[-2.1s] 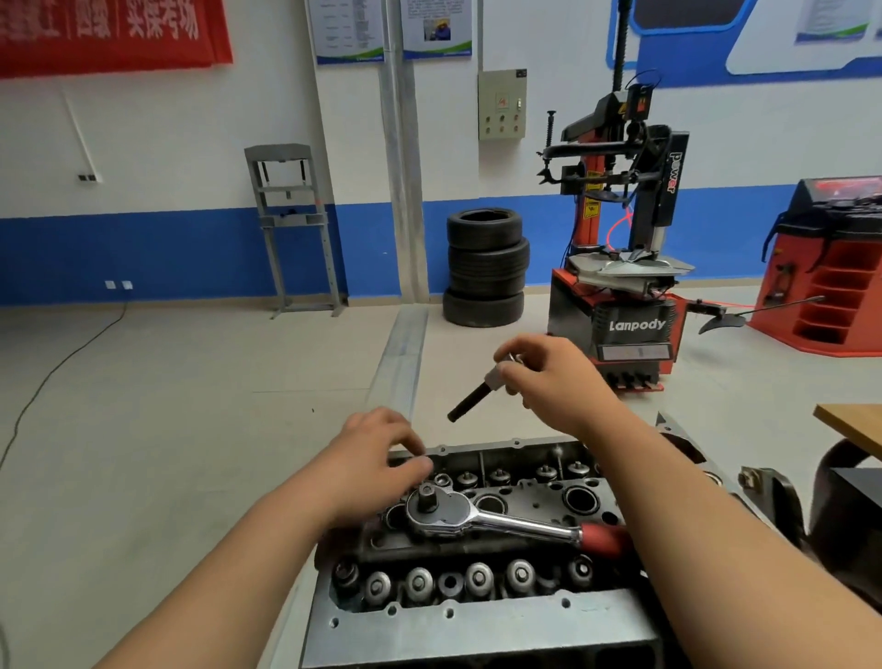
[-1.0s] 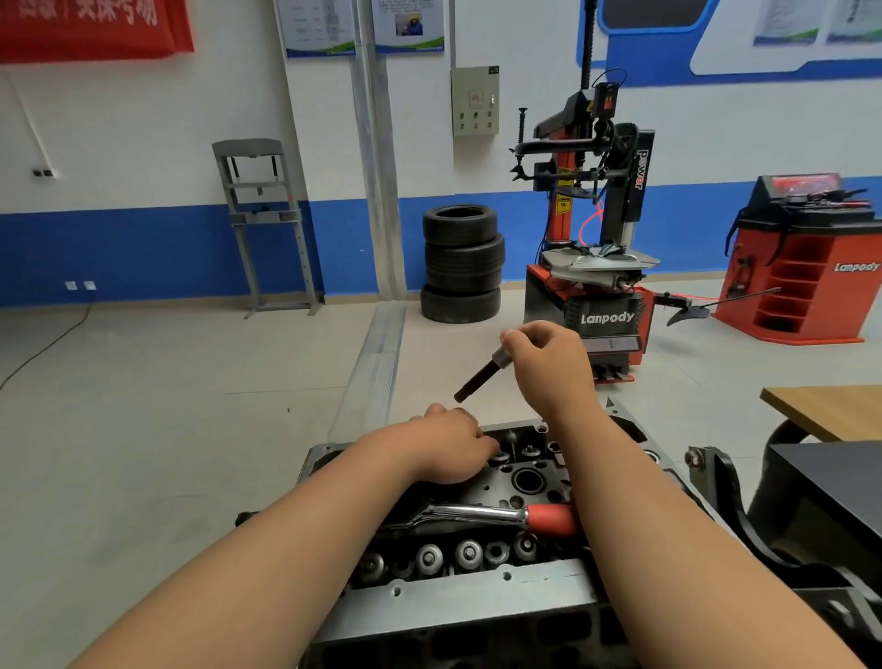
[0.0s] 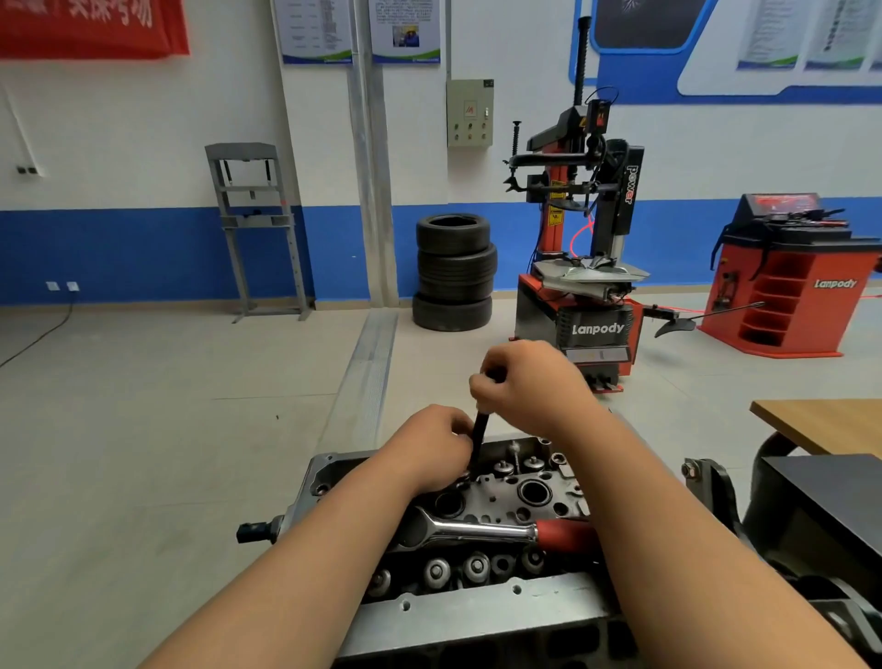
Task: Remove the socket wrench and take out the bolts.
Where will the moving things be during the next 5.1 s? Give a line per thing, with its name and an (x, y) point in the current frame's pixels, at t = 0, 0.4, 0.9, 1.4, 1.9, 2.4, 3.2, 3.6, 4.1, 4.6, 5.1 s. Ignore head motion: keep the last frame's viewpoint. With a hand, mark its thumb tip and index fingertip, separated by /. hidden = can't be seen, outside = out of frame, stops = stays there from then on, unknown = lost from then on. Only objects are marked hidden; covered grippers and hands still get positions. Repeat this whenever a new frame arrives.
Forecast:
long black and silver socket bit: (480, 426) (485, 411) (489, 411) (487, 437) (484, 431) (483, 431) (482, 418) stops
left hand: (457, 437)/(484, 444) (471, 443)/(492, 433) (477, 448)/(491, 445) (492, 448)/(494, 449) (493, 459)/(490, 463) (490, 466)/(499, 465) (497, 456)/(491, 455) (493, 453)/(497, 454) (493, 450)/(497, 447) stops
right hand: (476, 380)/(484, 393) (454, 398)/(478, 396) (465, 402)/(480, 407) (451, 395)/(484, 401) (487, 417)/(464, 414) (481, 416)/(456, 414) (455, 414)/(466, 399) (483, 416)/(448, 392) (478, 411)/(456, 394) (461, 406)/(456, 387) (456, 407)/(459, 388)

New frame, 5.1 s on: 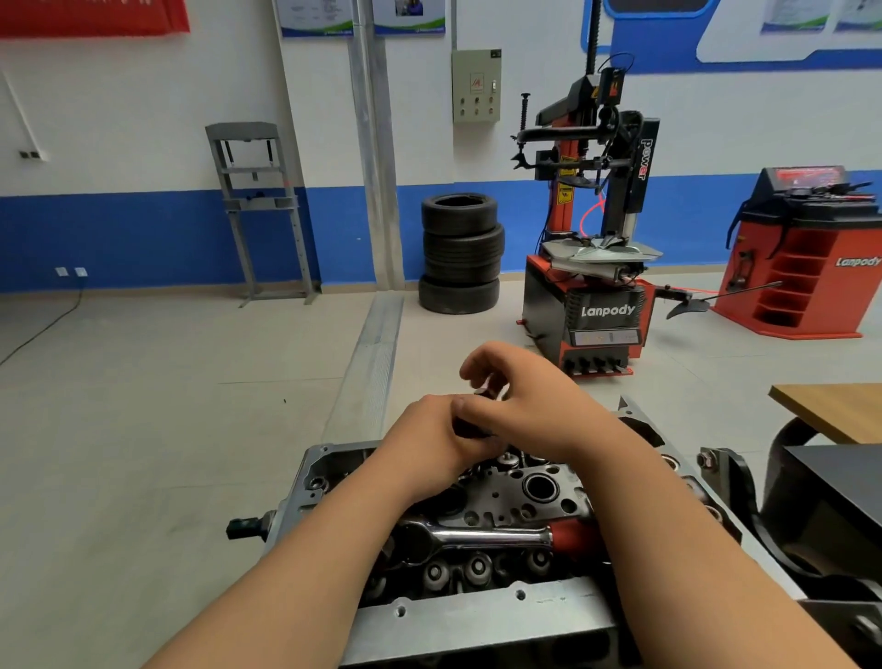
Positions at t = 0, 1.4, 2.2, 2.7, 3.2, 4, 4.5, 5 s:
left hand: (502, 439)/(495, 440) (504, 437)/(496, 432) (499, 441)/(485, 433) (488, 430)/(497, 420) (505, 436)/(497, 429) (502, 437)/(484, 430) (502, 433)/(485, 439) (500, 448)/(493, 432)
right hand: (455, 397)/(459, 377) (468, 390)/(454, 374) (454, 392)/(461, 377) (478, 386)/(451, 374) (471, 394)/(453, 375) (450, 382)/(487, 385) (432, 361)/(466, 357) (476, 397)/(482, 397)

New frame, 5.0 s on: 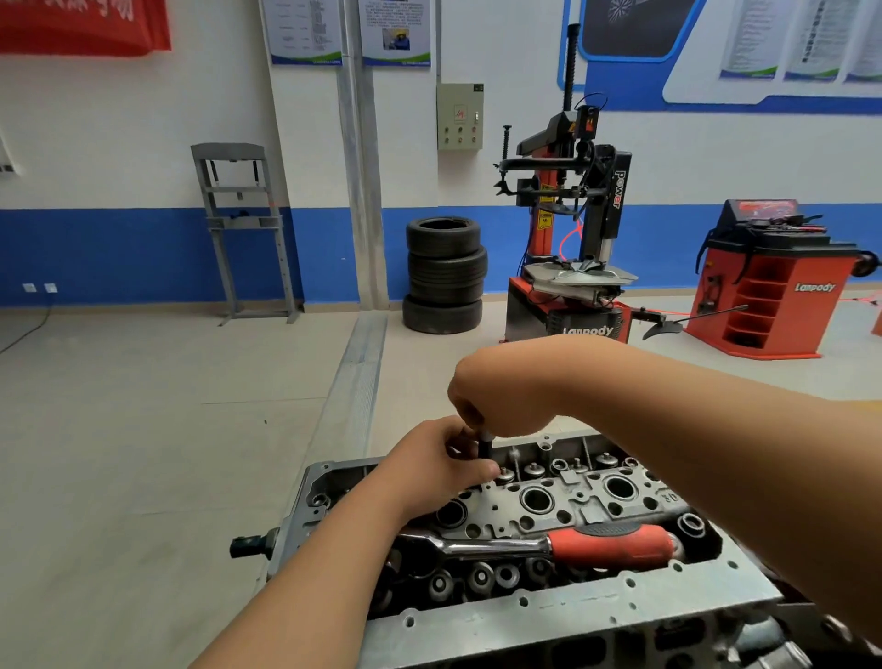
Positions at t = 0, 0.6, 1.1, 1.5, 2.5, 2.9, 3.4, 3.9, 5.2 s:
long black and silver socket bit: (485, 443) (481, 439) (474, 440) (480, 444) (476, 459) (482, 455) (478, 461) (479, 461) (489, 393)
left hand: (498, 463)/(491, 448) (501, 456)/(482, 453) (497, 449)/(483, 450) (495, 466)/(485, 459) (464, 470)/(478, 472) (458, 461)/(489, 474) (452, 464)/(464, 476) (456, 466)/(465, 482) (494, 468)/(497, 474)
right hand: (476, 414)/(481, 414) (442, 398)/(482, 397) (433, 409)/(465, 389) (472, 411)/(461, 402) (434, 428)/(457, 400) (458, 401)/(468, 399) (442, 417)/(476, 399) (471, 440)/(452, 426) (470, 359)/(467, 356)

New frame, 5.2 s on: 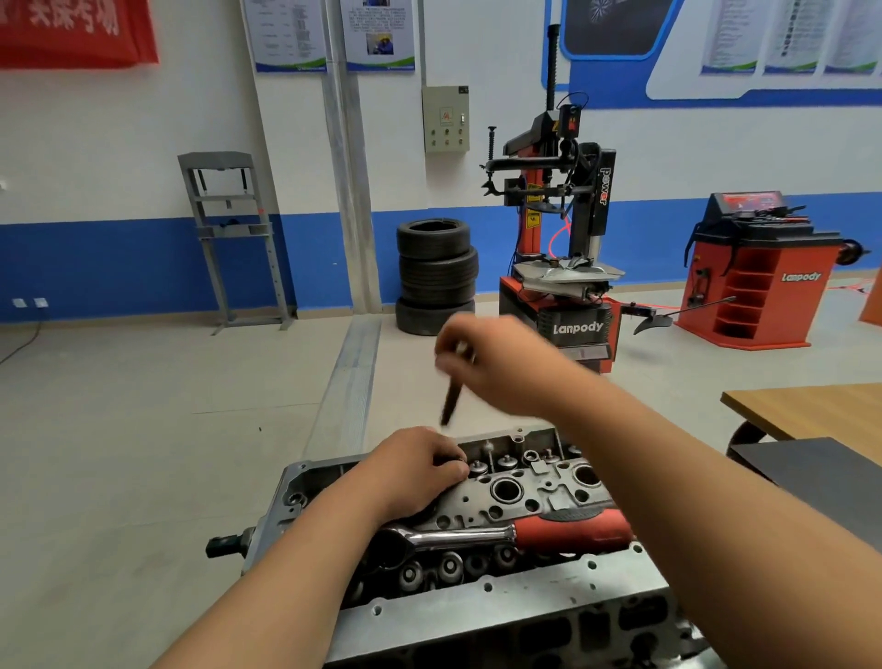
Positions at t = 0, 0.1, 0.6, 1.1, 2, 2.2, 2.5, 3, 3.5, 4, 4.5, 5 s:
long black and silver socket bit: (455, 388) (492, 320) (607, 423) (598, 400) (587, 413) (590, 413) (597, 412) (597, 413) (594, 415) (608, 419) (611, 422) (594, 411)
left hand: (466, 462)/(471, 467) (468, 463)/(473, 463) (588, 434)/(580, 422) (607, 414)/(612, 419) (609, 417)/(611, 422) (614, 413)/(604, 425) (628, 416)/(606, 415) (620, 414)/(608, 433) (612, 419)/(616, 424) (597, 425)/(604, 431) (589, 436)/(589, 438) (611, 414)/(605, 425)
right hand: (436, 355)/(433, 353) (482, 281)/(481, 283) (593, 382)/(594, 388) (604, 385)/(580, 372) (599, 394)/(578, 394) (560, 375)/(586, 367) (588, 372)/(610, 381) (567, 362)/(610, 361) (576, 388)/(561, 357) (600, 381)/(602, 387) (590, 366)/(618, 379) (575, 369)/(593, 360)

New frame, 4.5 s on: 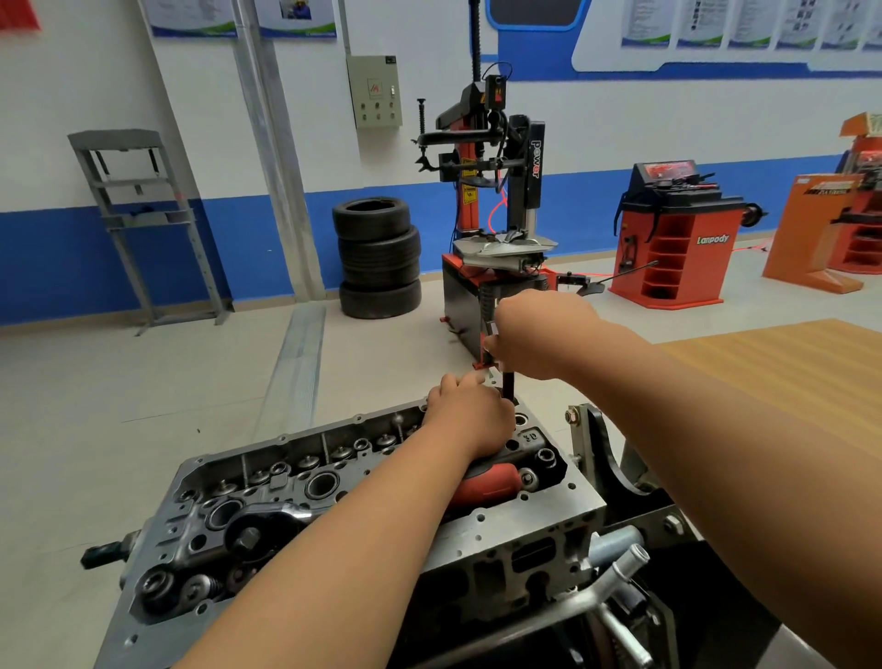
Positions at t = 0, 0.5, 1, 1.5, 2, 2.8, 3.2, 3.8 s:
long black and silver socket bit: (509, 382) (492, 373) (496, 369) (504, 375) (508, 381) (511, 388) (516, 314) hidden
red-handled ratchet wrench: (455, 491) (455, 491) (455, 491) (455, 491) (455, 491) (455, 491) (455, 491) (384, 504)
left hand: (494, 398)/(499, 400) (511, 375)/(503, 386) (512, 375)/(510, 382) (518, 375)/(506, 373) (516, 381)/(509, 381) (479, 381)/(488, 407) (488, 380)/(509, 379) (356, 385)/(384, 379)
right hand: (487, 330)/(513, 340) (471, 334)/(489, 324) (499, 348)/(487, 345) (493, 337)/(504, 339) (484, 328)/(510, 331) (472, 342)/(496, 327) (498, 267)/(509, 284) (416, 488)/(438, 483)

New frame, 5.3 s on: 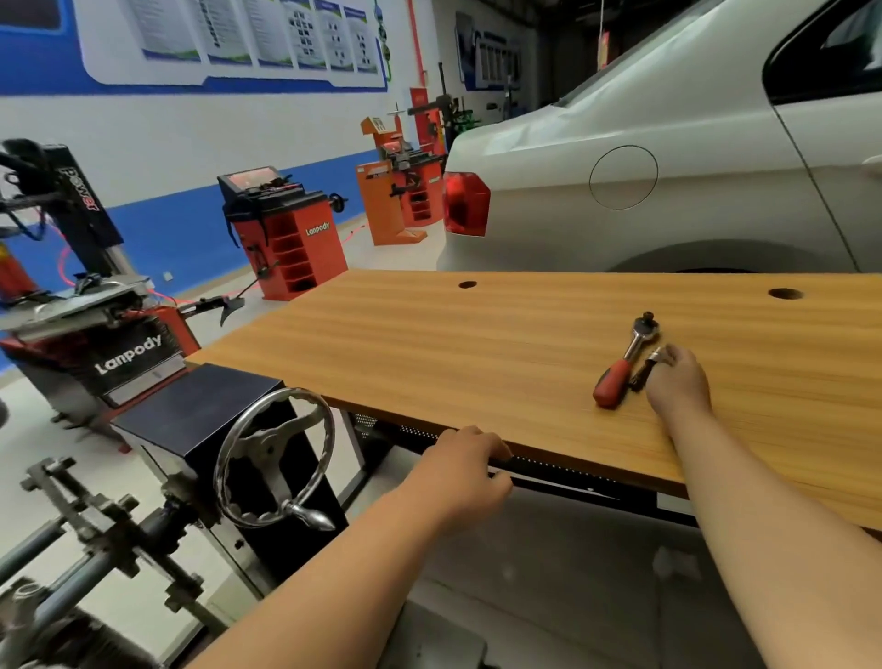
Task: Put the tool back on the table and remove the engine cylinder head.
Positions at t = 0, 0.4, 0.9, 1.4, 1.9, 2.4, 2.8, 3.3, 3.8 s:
left hand: (503, 463)/(510, 443) (388, 463)/(398, 442) outside unknown
right hand: (659, 367)/(664, 347) (489, 385)/(486, 353) outside outside outside outside outside outside outside

